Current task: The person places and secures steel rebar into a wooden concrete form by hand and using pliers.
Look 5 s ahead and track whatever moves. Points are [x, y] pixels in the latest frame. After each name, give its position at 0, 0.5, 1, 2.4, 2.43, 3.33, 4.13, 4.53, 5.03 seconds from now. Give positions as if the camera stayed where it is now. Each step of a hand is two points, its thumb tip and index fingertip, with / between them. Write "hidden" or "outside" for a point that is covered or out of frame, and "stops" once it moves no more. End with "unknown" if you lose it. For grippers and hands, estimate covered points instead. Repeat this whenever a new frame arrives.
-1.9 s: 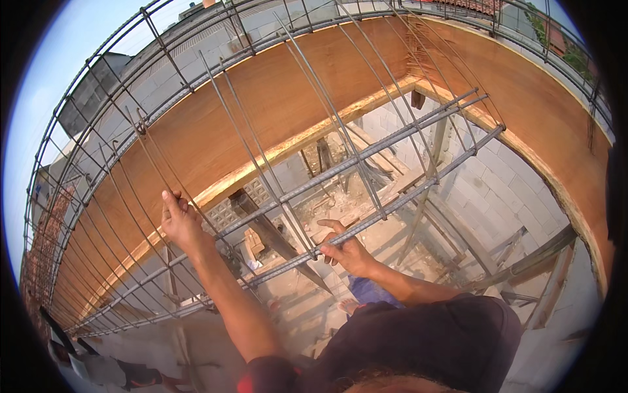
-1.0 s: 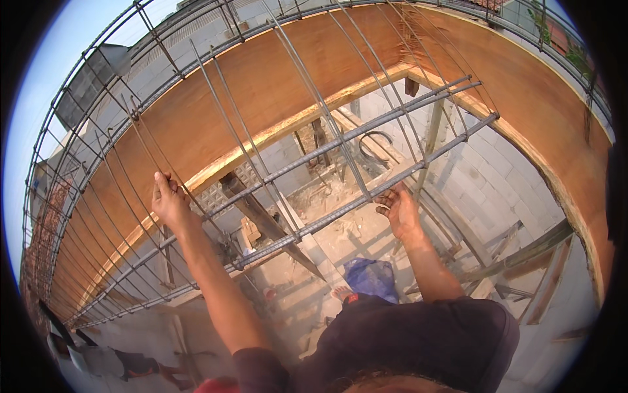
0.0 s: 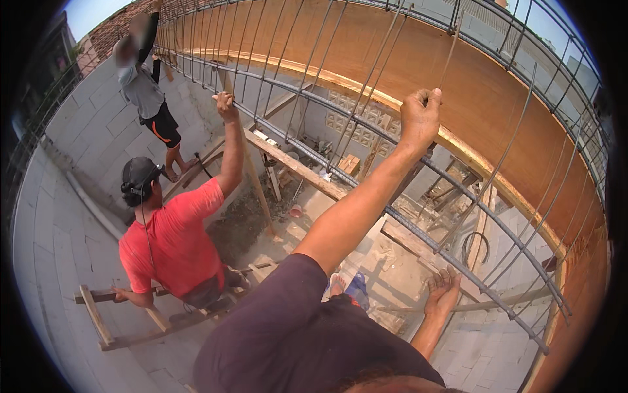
long steel rebar cage with open stirrups: [424, 162] [434, 165] [405, 154] [404, 157] [405, 158] [406, 157] [415, 160] [424, 154] [411, 148]
left hand: [437, 89]/[439, 106] [445, 92]/[447, 109] [420, 86]/[422, 100] [427, 89]/[427, 107] [427, 89]/[427, 106] [430, 88]/[430, 105] [433, 69]/[434, 89] [437, 65]/[439, 84] [423, 64]/[425, 82]
right hand: [461, 275]/[450, 267] [469, 268]/[458, 258] [458, 269]/[448, 263] [453, 260]/[435, 251] [453, 258]/[435, 250] [456, 252]/[438, 242] [501, 174]/[492, 151] [500, 166]/[499, 154] [468, 219]/[469, 207]

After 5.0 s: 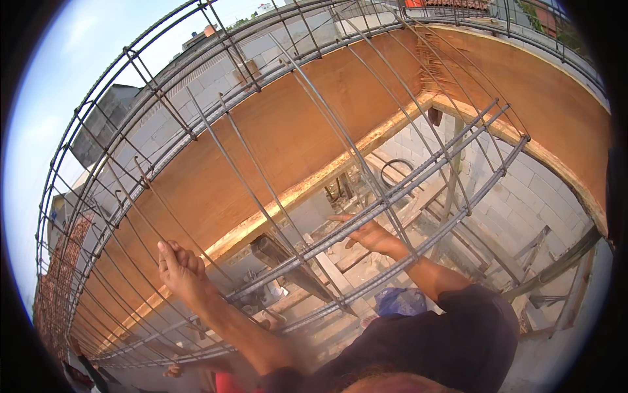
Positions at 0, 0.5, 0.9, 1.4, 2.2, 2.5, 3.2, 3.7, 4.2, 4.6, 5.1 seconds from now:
long steel rebar cage with open stirrups: [230, 297] [236, 293] [230, 287] [228, 287] [230, 286] [233, 277] [230, 275] stops
left hand: [156, 244]/[174, 251] [155, 240]/[173, 248] [150, 229]/[166, 236] [150, 231]/[164, 237] [156, 232]/[171, 242] [150, 236]/[164, 241] [150, 232]/[167, 241] [152, 230]/[168, 236] [154, 231]/[171, 237] [153, 229]/[170, 236] [155, 220]/[173, 228]
right hand: [338, 237]/[329, 226] [434, 123]/[438, 106] [420, 103]/[419, 114] [446, 45]/[447, 52] [433, 50]/[441, 55] [426, 47]/[428, 48] [403, 20]/[408, 32] [340, 31]/[340, 41] [341, 26]/[343, 33] [289, 52]/[297, 42] [284, 56]/[292, 54]

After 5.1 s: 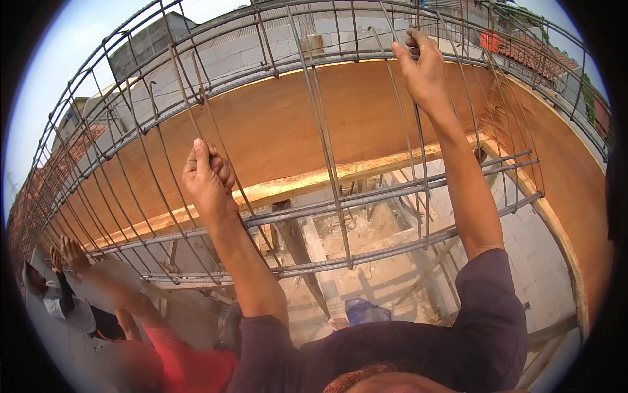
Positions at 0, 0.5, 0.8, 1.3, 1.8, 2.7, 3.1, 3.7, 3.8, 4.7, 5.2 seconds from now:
long steel rebar cage with open stirrups: [255, 220] [250, 221] [250, 220] [251, 222] [252, 219] [246, 221] [266, 211] [233, 227] [234, 227] [255, 214] [250, 216]
left hand: [197, 138]/[213, 153] [193, 138]/[211, 153] [202, 133]/[218, 147] [199, 132]/[216, 146] [162, 146]/[169, 153] [99, 131]/[98, 151] [96, 145]/[112, 160] [134, 166]/[128, 172] [157, 166]/[164, 175] [148, 160]/[163, 175] [149, 158]/[165, 174]
right hand: [394, 44]/[398, 45] [301, 60]/[297, 75] [310, 59]/[307, 66] [228, 148]/[222, 153] [223, 137]/[223, 153] [195, 114]/[208, 109] [110, 110]/[114, 106] [138, 25]/[142, 18] [195, 30]/[205, 23] [149, 56]/[154, 54] [133, 38]/[137, 31]

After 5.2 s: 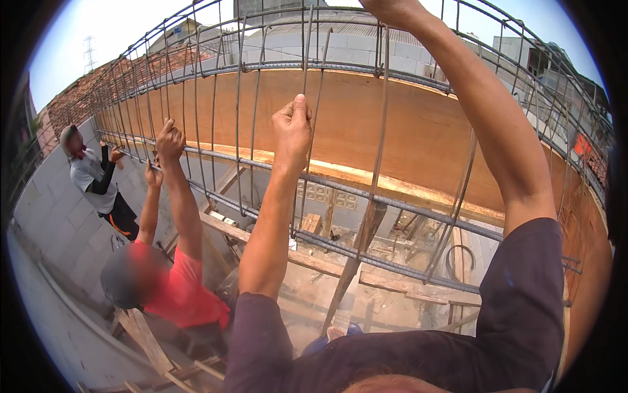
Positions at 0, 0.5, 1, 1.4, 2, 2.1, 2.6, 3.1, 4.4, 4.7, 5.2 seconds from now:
long steel rebar cage with open stirrups: [373, 196] [367, 196] [368, 198] [369, 200] [368, 196] [366, 195] [371, 195] [380, 194] [413, 202] [357, 187] [404, 200]
right hand: outside [370, 123]/[366, 126] [465, 86]/[478, 72] [473, 85]/[465, 92] [477, 76]/[469, 84] [477, 76]/[468, 83] [463, 76]/[456, 83] [526, 130]/[514, 144] [545, 309]/[527, 281] [533, 323]/[520, 296] [545, 308]/[536, 280]

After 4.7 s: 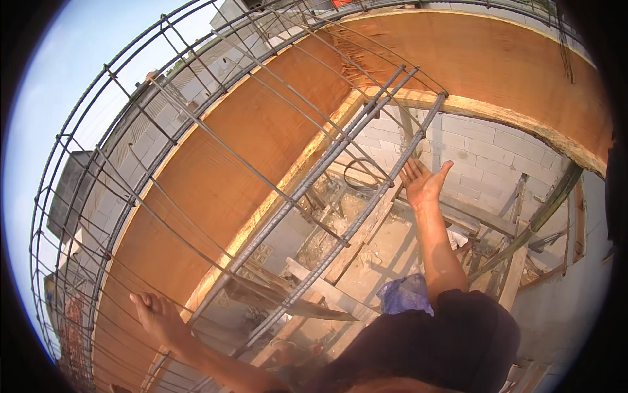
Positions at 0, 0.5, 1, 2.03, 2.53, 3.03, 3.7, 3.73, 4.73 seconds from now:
long steel rebar cage with open stirrups: [193, 316] [192, 318] [210, 296] [226, 280] [230, 279] [199, 316] [191, 320] [191, 320] [201, 308]
left hand: [128, 297]/[145, 304] [133, 298]/[150, 304] [147, 284]/[164, 282] [146, 301]/[145, 301] [156, 298]/[158, 297] [74, 299]/[65, 310] [72, 304]/[53, 320] [72, 302]/[53, 320] [87, 253]/[90, 262]
right hand: [443, 151]/[406, 153] [432, 133]/[393, 134] [425, 116]/[399, 125] [420, 117]/[395, 124] stops

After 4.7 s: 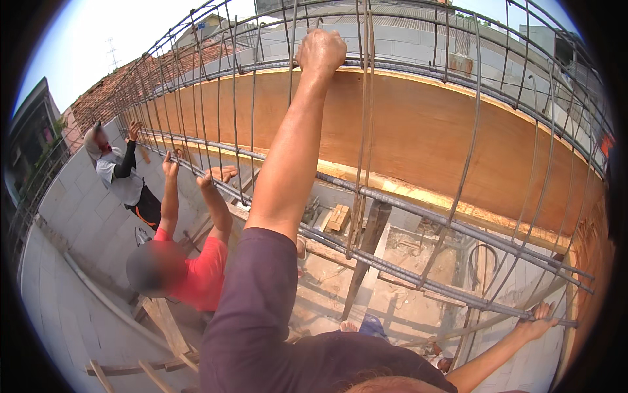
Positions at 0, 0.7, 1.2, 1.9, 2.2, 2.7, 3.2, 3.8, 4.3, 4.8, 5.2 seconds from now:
long steel rebar cage with open stirrups: [360, 190] [362, 193] [357, 191] [366, 187] [381, 187] [354, 188] [365, 189] [377, 185] [362, 181] stops
left hand: [328, 34]/[318, 41] [325, 22]/[321, 37] [322, 23]/[317, 36] [325, 23]/[322, 34] [340, 34]/[328, 30] [279, 54]/[279, 70] [263, 11]/[285, 32] outside/[308, 25] [268, 5]/[268, 16] [472, 20]/[448, 33] [481, 40]/[474, 51]
right hand: [557, 318]/[553, 300] [557, 318]/[552, 302] [557, 317]/[550, 301] [558, 316]/[551, 302] [558, 323]/[552, 304] [499, 330]/[495, 294] [488, 295]/[485, 279] [480, 282]/[472, 259] [467, 268]/[457, 249] [497, 322]/[493, 306] [540, 279]/[536, 273]

